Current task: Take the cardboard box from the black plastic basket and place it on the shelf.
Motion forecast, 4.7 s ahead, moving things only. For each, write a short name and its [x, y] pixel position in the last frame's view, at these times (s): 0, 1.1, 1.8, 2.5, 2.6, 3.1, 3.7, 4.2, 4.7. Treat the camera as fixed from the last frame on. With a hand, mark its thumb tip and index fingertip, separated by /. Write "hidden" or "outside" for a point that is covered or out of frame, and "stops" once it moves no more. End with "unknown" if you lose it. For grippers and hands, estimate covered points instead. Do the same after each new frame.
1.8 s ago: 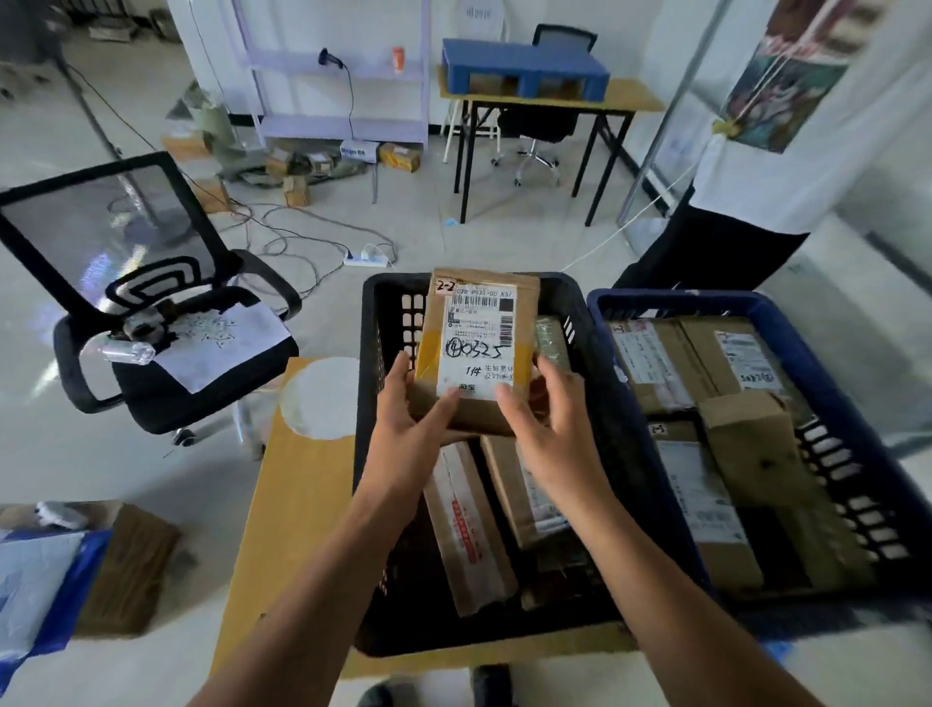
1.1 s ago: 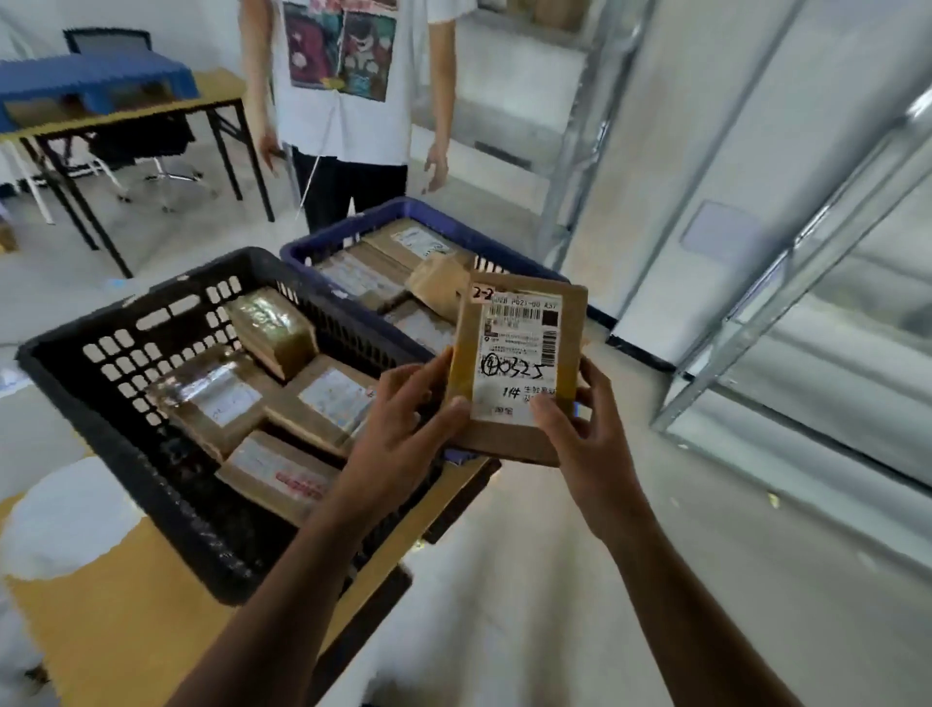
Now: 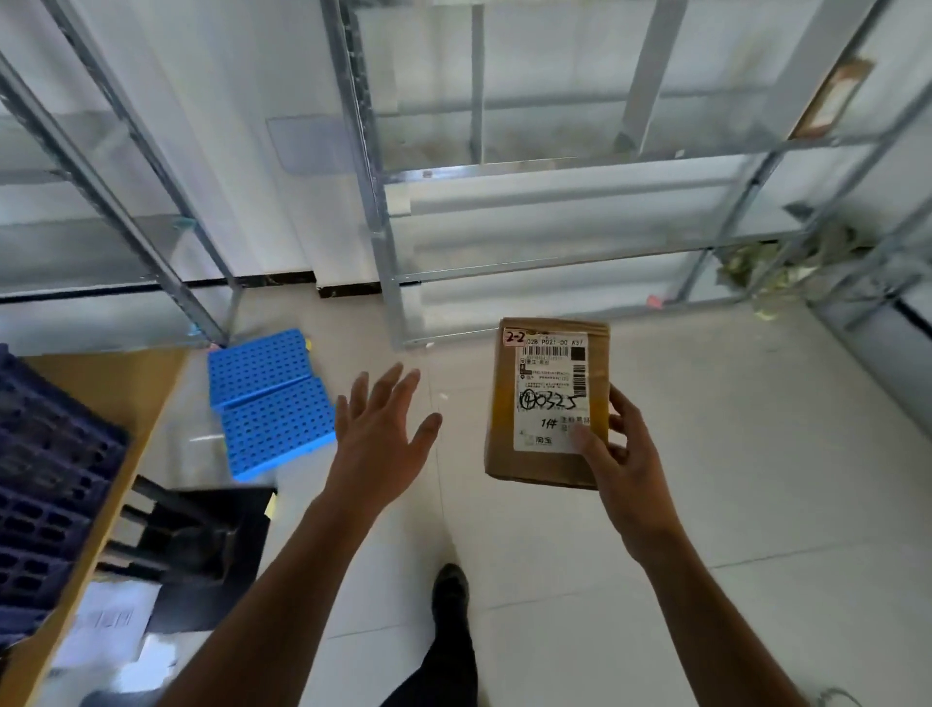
cardboard box with yellow tape, marked 0325: [548, 402] [577, 224] [559, 167] [534, 155] [531, 152] [513, 137] stops
left hand: [434, 412]/[413, 367] [539, 194]/[525, 173] [554, 112]/[547, 112] [527, 103]/[518, 104] [524, 102]/[515, 102] [518, 91]/[500, 97] [510, 88]/[497, 101] [513, 141]/[494, 150] [439, 207]/[411, 223]
right hand: [576, 424]/[598, 382] [601, 185]/[614, 174] [577, 125]/[587, 118] [548, 115]/[557, 103] [545, 112]/[553, 101] [542, 81]/[540, 91] [538, 87]/[537, 97] [531, 145]/[524, 144] [449, 202]/[429, 198]

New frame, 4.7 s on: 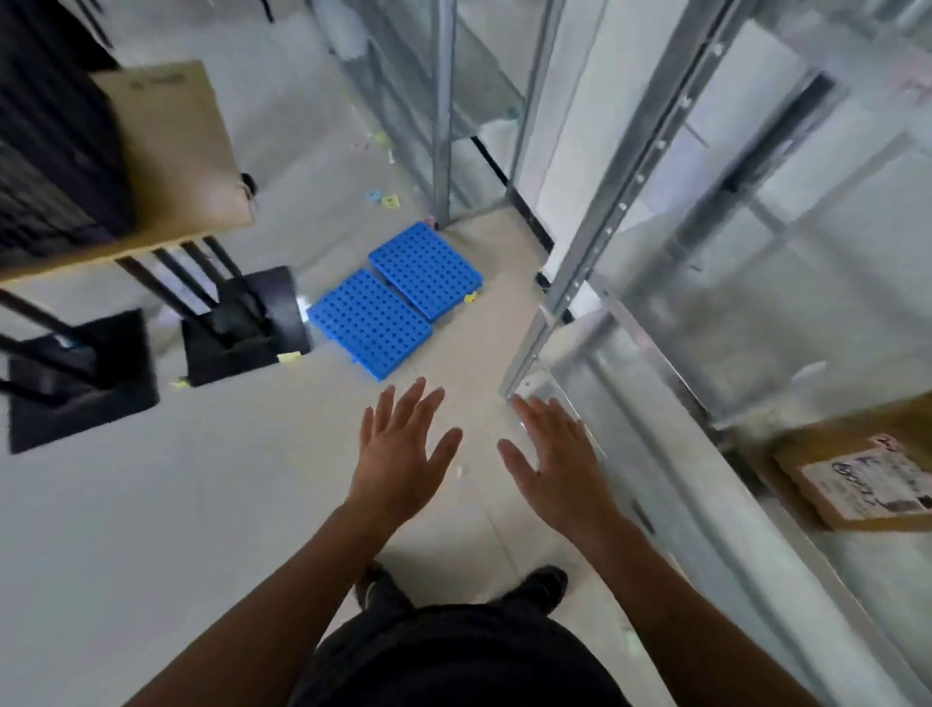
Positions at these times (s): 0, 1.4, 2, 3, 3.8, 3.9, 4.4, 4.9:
left hand: [457, 429]/[440, 387] outside outside outside outside outside outside outside
right hand: [503, 437]/[517, 392] outside outside outside outside outside outside outside

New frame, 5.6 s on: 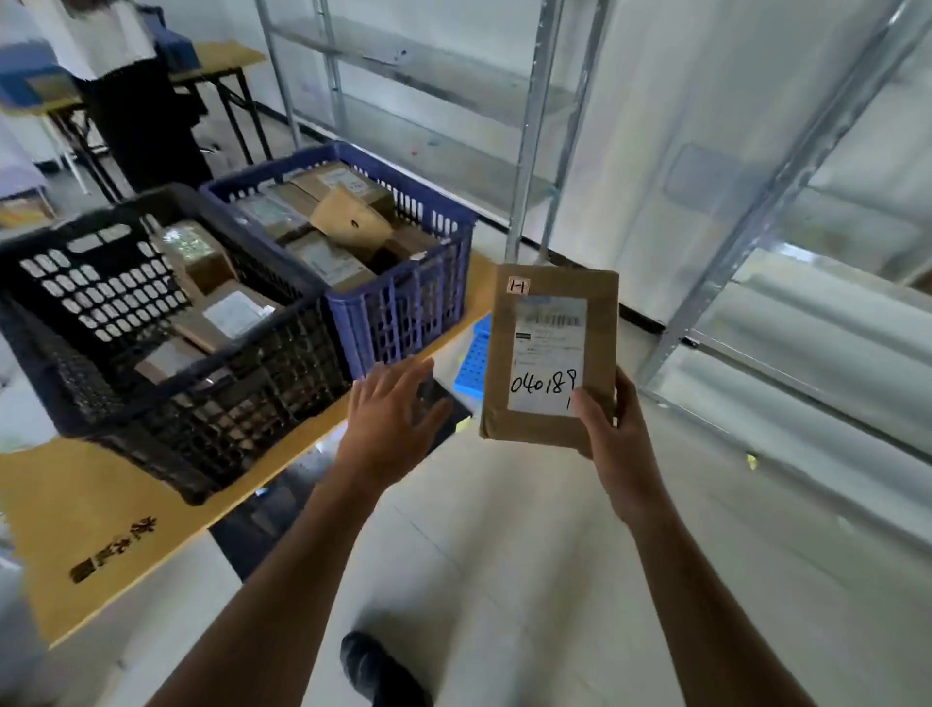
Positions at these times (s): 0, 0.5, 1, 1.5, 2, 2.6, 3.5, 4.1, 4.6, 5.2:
flat cardboard box marked 040189: [550, 356] [815, 501] [827, 397] [837, 317] outside outside outside outside outside hidden
left hand: [445, 398]/[427, 356] [686, 487]/[671, 432] [708, 373]/[705, 343] [734, 322]/[727, 292] [892, 208]/[857, 194] outside outside outside [874, 130]/[855, 102] [711, 300]/[670, 295]
right hand: [576, 392]/[598, 356] [848, 558]/[875, 531] [852, 429]/[873, 420] [855, 341]/[880, 338] outside outside outside outside [913, 143]/[909, 130] [721, 290]/[699, 273]

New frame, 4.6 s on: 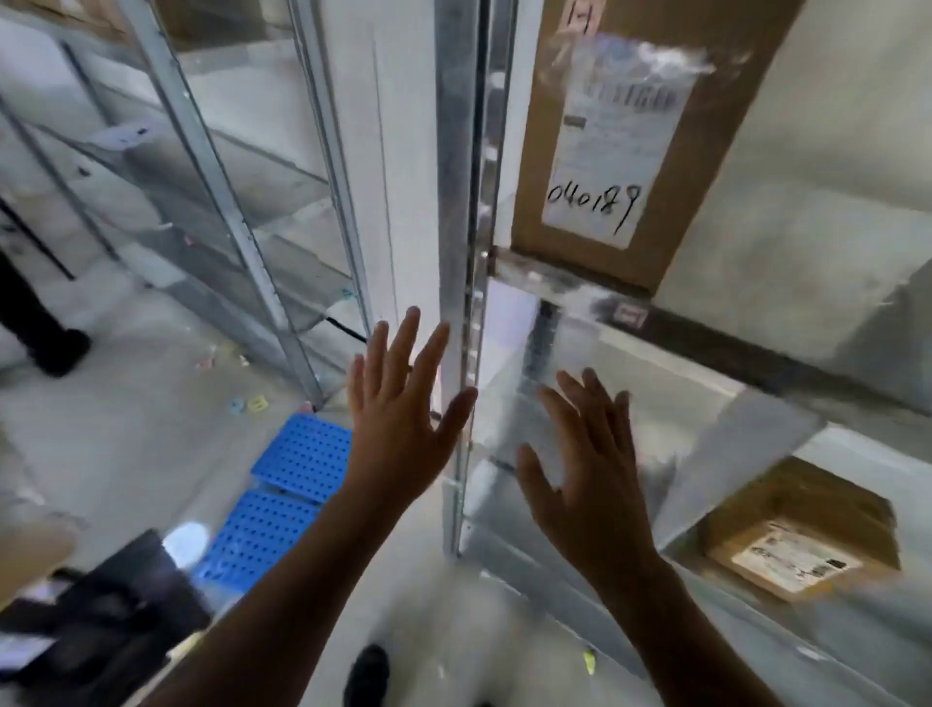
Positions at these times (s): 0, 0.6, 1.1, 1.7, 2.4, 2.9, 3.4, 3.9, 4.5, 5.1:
left hand: [470, 390]/[441, 327] outside outside unknown
right hand: [522, 439]/[539, 388] outside/[199, 659] outside unknown

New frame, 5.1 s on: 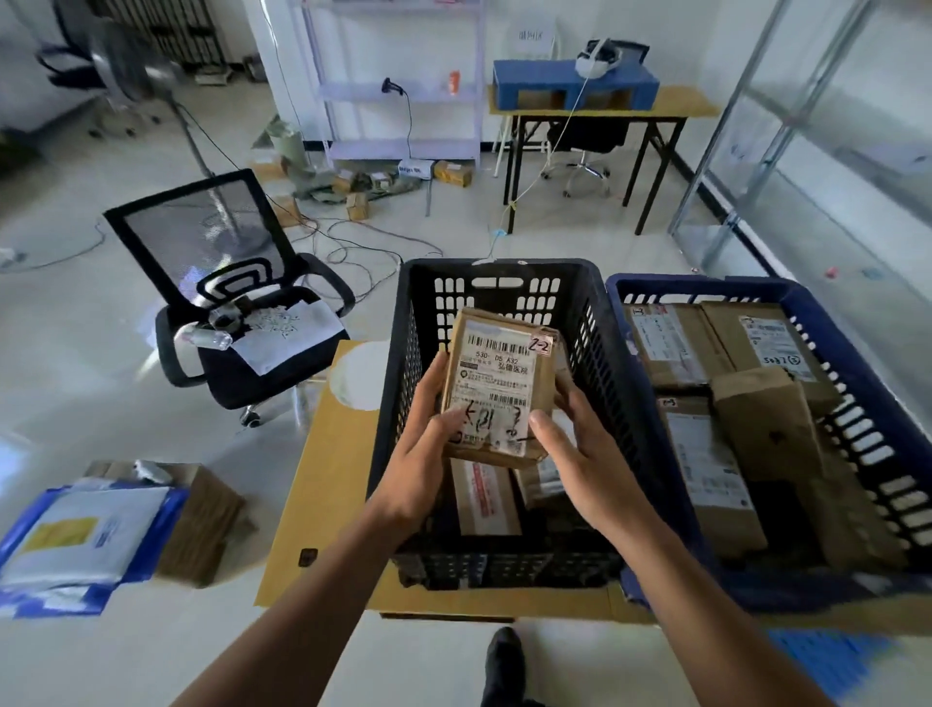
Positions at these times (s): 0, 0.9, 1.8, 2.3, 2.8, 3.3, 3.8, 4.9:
small tape-wrapped cardboard box marked 2-2: [498, 386] outside hidden hidden hidden hidden hidden hidden
left hand: [464, 412]/[447, 358] outside unknown
right hand: [533, 413]/[532, 366] outside unknown

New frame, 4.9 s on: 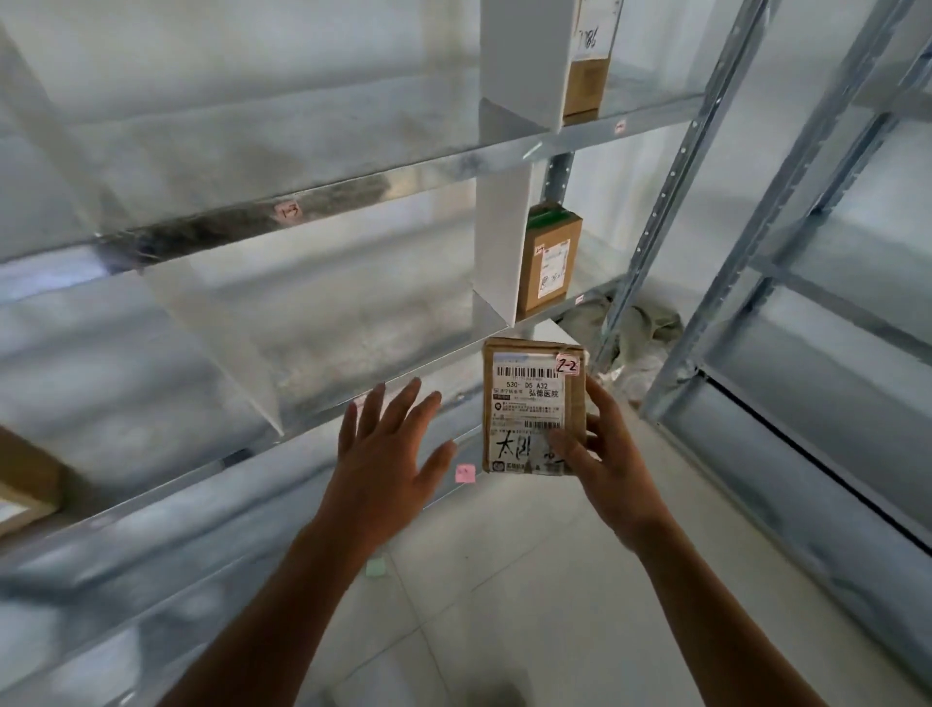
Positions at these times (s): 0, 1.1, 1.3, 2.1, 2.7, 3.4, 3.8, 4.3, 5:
cardboard box with yellow tape, marked 0325: [25, 481] [25, 481] [25, 481] [25, 481] [25, 481] outside outside outside hidden
small tape-wrapped cardboard box marked 2-2: [534, 407] outside outside [82, 474] [93, 435] [43, 439] [35, 434] outside hidden
left hand: [450, 439]/[433, 391] outside outside [72, 502]/[46, 472] [93, 489]/[52, 449] outside outside outside unknown
right hand: [550, 433]/[575, 375] outside/[26, 681] outside/[24, 668] [122, 489]/[140, 428] [120, 463]/[155, 395] [27, 441]/[55, 404] [21, 436]/[40, 398] outside unknown

